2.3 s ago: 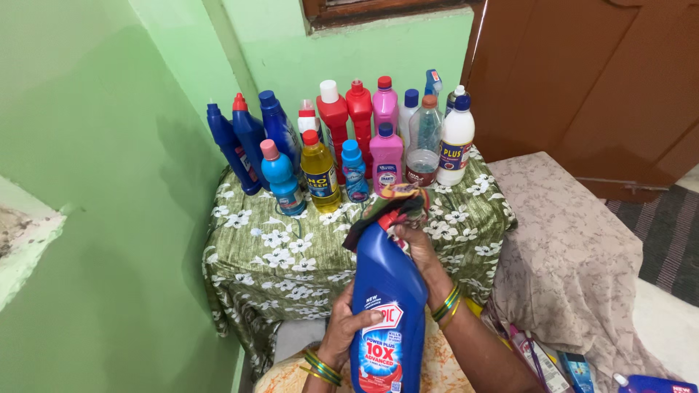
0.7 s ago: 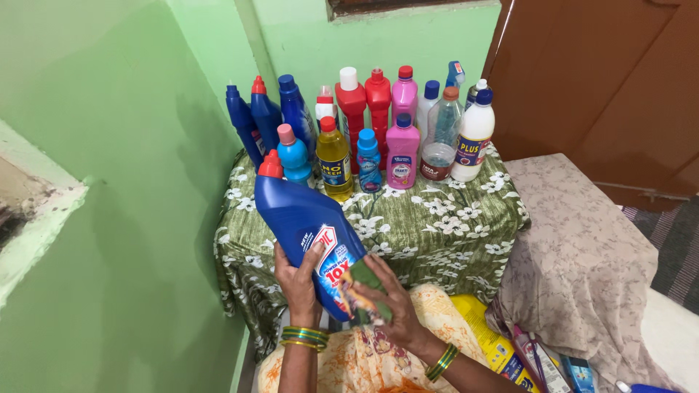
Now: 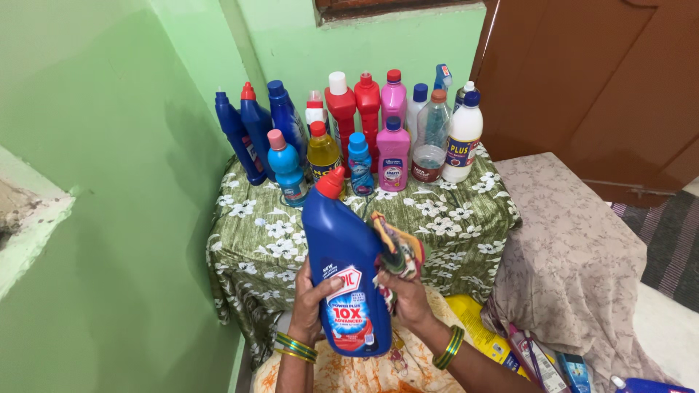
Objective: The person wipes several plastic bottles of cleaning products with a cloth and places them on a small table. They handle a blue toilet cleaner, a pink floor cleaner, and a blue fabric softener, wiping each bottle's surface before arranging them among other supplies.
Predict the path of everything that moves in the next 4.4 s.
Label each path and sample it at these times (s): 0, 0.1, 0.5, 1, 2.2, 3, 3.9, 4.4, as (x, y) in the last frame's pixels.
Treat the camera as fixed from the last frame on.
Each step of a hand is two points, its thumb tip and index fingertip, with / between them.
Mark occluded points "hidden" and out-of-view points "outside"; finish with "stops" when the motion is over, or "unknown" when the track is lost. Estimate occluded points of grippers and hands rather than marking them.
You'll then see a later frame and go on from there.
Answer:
large blue Harpic bottle with red cap: (345, 269) (351, 278) (367, 301) (383, 292) (327, 248) (288, 228) (310, 230) (342, 230)
multicoloured wiping cloth: (399, 249) (398, 242) (399, 217) (409, 201) (369, 220) (366, 265) (370, 272) (387, 278)
left hand: (339, 281)/(336, 250) (338, 285)/(342, 255) (347, 310)/(365, 281) (361, 294)/(359, 253) (325, 281)/(310, 243) (296, 258)/(271, 231) (295, 273)/(302, 236) (348, 277)/(310, 235)
right hand: (381, 276)/(381, 261) (385, 264)/(380, 252) (394, 243)/(378, 227) (390, 223)/(391, 185) (351, 245)/(346, 236) (340, 284)/(342, 262) (351, 295)/(349, 272) (357, 300)/(387, 239)

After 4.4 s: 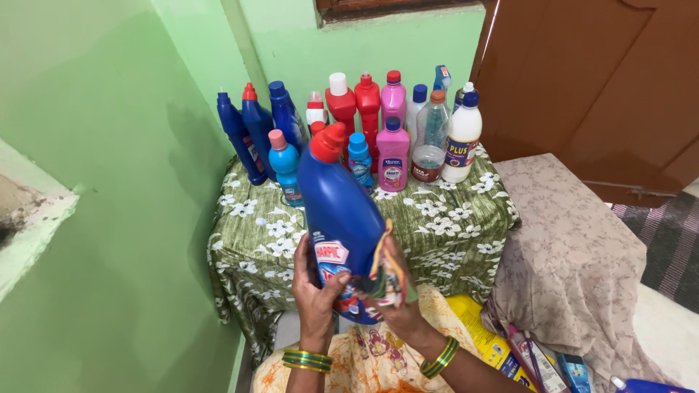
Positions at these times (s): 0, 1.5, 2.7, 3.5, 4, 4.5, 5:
large blue Harpic bottle with red cap: (343, 227) (349, 238) (301, 220) (360, 245) (392, 287) (380, 259) (362, 251)
multicoloured wiping cloth: (387, 275) (396, 220) (335, 288) (391, 208) (397, 181) (417, 176) (403, 188)
left hand: (348, 273)/(311, 232) (357, 284)/(315, 230) (296, 254)/(298, 236) (360, 290)/(344, 249) (358, 308)/(381, 289) (384, 312)/(356, 256) (363, 299)/(343, 252)
right hand: (357, 297)/(387, 236) (380, 232)/(378, 229) (322, 309)/(312, 265) (375, 227)/(385, 191) (417, 214)/(381, 187) (393, 193)/(402, 163) (381, 197)/(381, 180)

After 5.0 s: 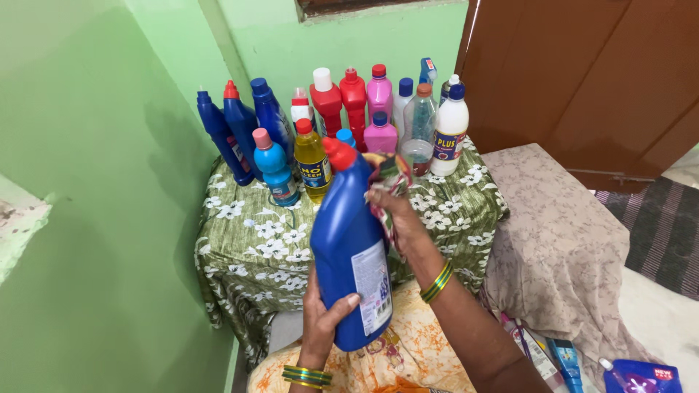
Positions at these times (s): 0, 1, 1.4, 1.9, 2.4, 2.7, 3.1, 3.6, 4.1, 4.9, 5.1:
large blue Harpic bottle with red cap: (352, 249) (290, 225) (338, 250) (365, 272) (372, 284) (365, 243) (335, 245) (295, 232) (304, 240) (337, 265) (320, 254)
multicoloured wiping cloth: (390, 183) (318, 293) (356, 229) (394, 170) (391, 175) (397, 161) (367, 207) (328, 290) (348, 279) (380, 220) (369, 235)
left hand: (354, 298)/(333, 251) (294, 267)/(283, 241) (343, 292)/(327, 251) (345, 316)/(348, 271) (334, 302)/(353, 267) (381, 311)/(332, 250) (358, 305)/(317, 243) (295, 286)/(297, 246) (290, 284)/(310, 255) (328, 278)/(322, 250) (314, 272)/(301, 243)
right hand: (368, 193)/(368, 176) (314, 316)/(299, 260) (339, 246)/(346, 185) (375, 196)/(366, 151) (392, 188)/(353, 165) (386, 169)/(369, 147) (341, 219)/(345, 190) (311, 315)/(312, 257) (332, 301)/(330, 247) (366, 230)/(360, 216) (353, 244)/(346, 234)

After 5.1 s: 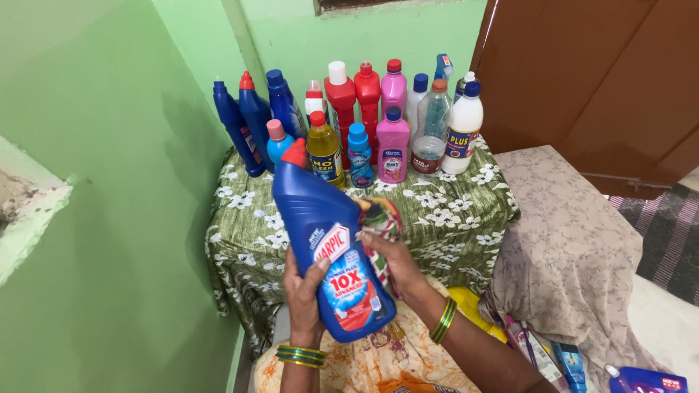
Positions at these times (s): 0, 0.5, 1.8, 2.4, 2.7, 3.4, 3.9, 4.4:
large blue Harpic bottle with red cap: (331, 245) (296, 237) (316, 251) (244, 199) (218, 161) (190, 78) (194, 56) (209, 23)
multicoloured wiping cloth: (380, 227) (337, 284) (363, 239) (369, 206) (362, 214) (370, 209) stops
glossy blue bottle with blue cap: (285, 109) (285, 109) (285, 109) (285, 109) (285, 109) (281, 112) (280, 78) (274, 24)
left hand: (325, 261)/(312, 233) (304, 257)/(277, 236) (317, 254)/(293, 233) (249, 211)/(216, 201) (227, 171)/(188, 161) (205, 96)/(154, 72) (208, 74)/(159, 52) (217, 39)/(167, 9)
right hand: (363, 236)/(356, 227) (319, 308)/(321, 254) (351, 247)/(352, 217) (345, 216)/(344, 192) (346, 216)/(346, 195) (268, 94)/(273, 69) (268, 49)/(281, 29) outside

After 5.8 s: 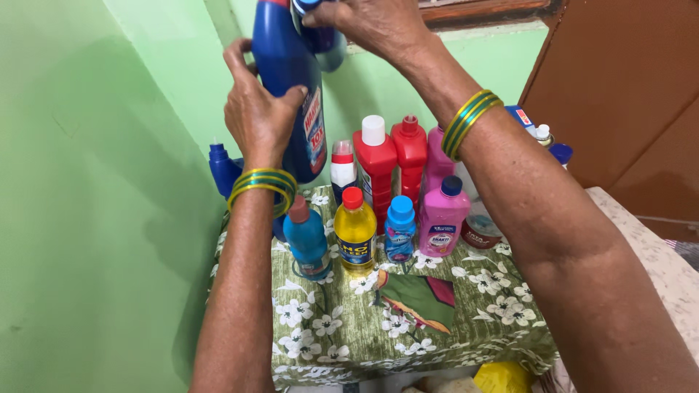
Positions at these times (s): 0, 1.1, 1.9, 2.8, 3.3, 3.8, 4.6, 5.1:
large blue Harpic bottle with red cap: (293, 93) (310, 149) (314, 179) stops
glossy blue bottle with blue cap: (322, 33) (326, 103) (329, 112) (349, 60) (320, 43) (268, 32) (229, 55) (235, 64)
left hand: (302, 88)/(245, 41) (306, 154)/(281, 116) (316, 150)/(293, 129) (310, 133)/(284, 103) (349, 41)/outside (263, 30)/outside (225, 73)/(168, 19) (235, 75)/(179, 33)
right hand: (313, 22)/(322, 7) (323, 103)/(318, 70) (328, 104)/(326, 67) (364, 34)/(372, 11) (326, 36)/(344, 5) unknown

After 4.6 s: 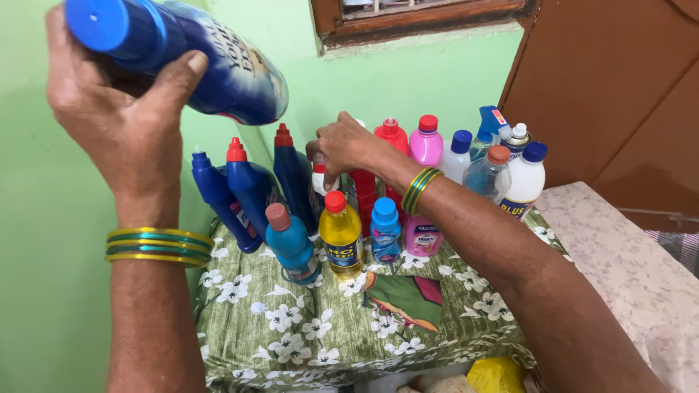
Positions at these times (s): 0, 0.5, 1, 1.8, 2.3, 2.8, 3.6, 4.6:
glossy blue bottle with blue cap: (197, 60) (201, 70) (167, 54) (270, 92) (305, 130) (322, 174) (315, 178) (315, 178)
navy and white bottle with red collar and clear cap: (324, 186) (323, 187) (326, 155) (399, 61) hidden hidden (458, 139) (214, 287)
left hand: (194, 78)/(128, 24) (204, 80)/(141, 38) (168, 77)/(80, 8) (257, 66)/(217, 35) (298, 97)/(270, 78) (324, 146)/(301, 128) (296, 132)/(275, 99) (269, 297)/(231, 268)
right hand: (330, 191)/(316, 158) (330, 191)/(316, 165) (330, 146)/(320, 109) (410, 92)/(395, 30) unknown

